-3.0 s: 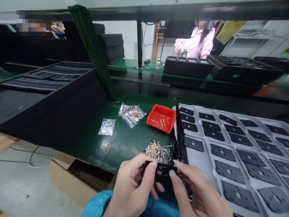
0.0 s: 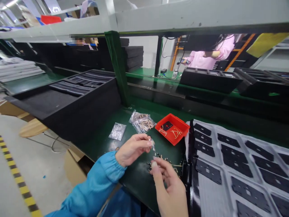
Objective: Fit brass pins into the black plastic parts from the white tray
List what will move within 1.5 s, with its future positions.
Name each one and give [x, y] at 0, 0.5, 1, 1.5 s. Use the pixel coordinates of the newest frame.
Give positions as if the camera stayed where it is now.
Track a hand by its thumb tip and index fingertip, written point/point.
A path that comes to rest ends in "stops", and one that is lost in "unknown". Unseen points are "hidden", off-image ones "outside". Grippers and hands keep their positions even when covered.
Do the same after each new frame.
brass pin with black tip: [153, 146] [146, 153] stops
left hand: [155, 144]/[150, 145] [145, 151]/[145, 149] [144, 156]/[144, 158] [140, 147]/[144, 148]
right hand: [155, 164]/[153, 160] [146, 163]/[146, 167] [144, 168]/[141, 168] [150, 155]/[152, 152]

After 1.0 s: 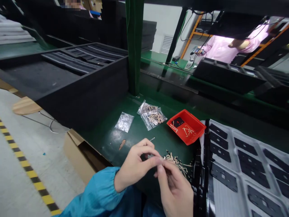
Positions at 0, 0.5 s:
left hand: [160, 156]/[160, 158] [156, 146]/[160, 147]
right hand: [159, 169]/[155, 168] [166, 154]/[165, 150]

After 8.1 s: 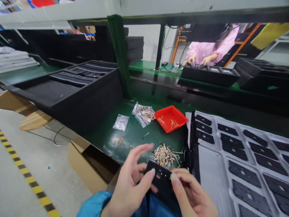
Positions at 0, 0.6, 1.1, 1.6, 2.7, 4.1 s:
black plastic plate: [162, 180] [163, 173] [163, 175] [165, 175] [168, 192] [173, 214]
left hand: [155, 173]/[152, 154] [163, 174]/[167, 170] [162, 173]/[169, 172] [159, 170]/[165, 174] [153, 192]/[162, 196] [160, 209]/outside

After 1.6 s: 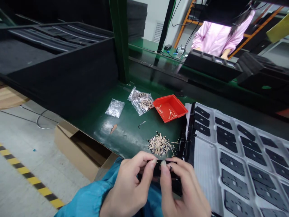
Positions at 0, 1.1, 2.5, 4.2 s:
black plastic plate: [163, 167] [167, 187] [176, 215] hidden
brass pin with black tip: [142, 124] [142, 124] [142, 124] [144, 133]
left hand: [156, 161]/[162, 165] [152, 188]/[161, 192] [162, 212]/outside [143, 127]/[141, 125]
right hand: [166, 166]/[164, 167] [175, 183]/[171, 190] outside [152, 163]/[150, 162]

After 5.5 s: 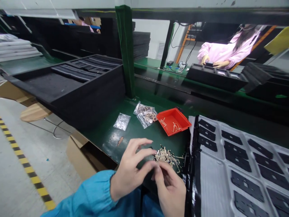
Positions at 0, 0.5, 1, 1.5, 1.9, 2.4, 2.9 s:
black plastic plate: [208, 143] [208, 143] [208, 143] [199, 150] [157, 169] [152, 168] [154, 169]
brass pin with black tip: hidden [141, 133] [171, 158] [239, 215] [165, 171] hidden hidden
left hand: [152, 156]/[158, 153] [133, 126]/[135, 130] [192, 137]/[192, 134] [203, 149]/[203, 147] [162, 169]/[164, 165] [152, 166]/[158, 162] [144, 161]/[154, 167]
right hand: [156, 165]/[152, 166] [161, 144]/[163, 140] [188, 196]/[174, 195] outside [171, 171]/[167, 178] [157, 167]/[154, 169] [156, 166]/[153, 168]

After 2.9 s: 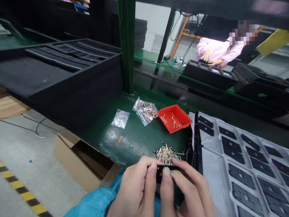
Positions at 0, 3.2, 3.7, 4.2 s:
black plastic plate: [163, 172] hidden outside outside

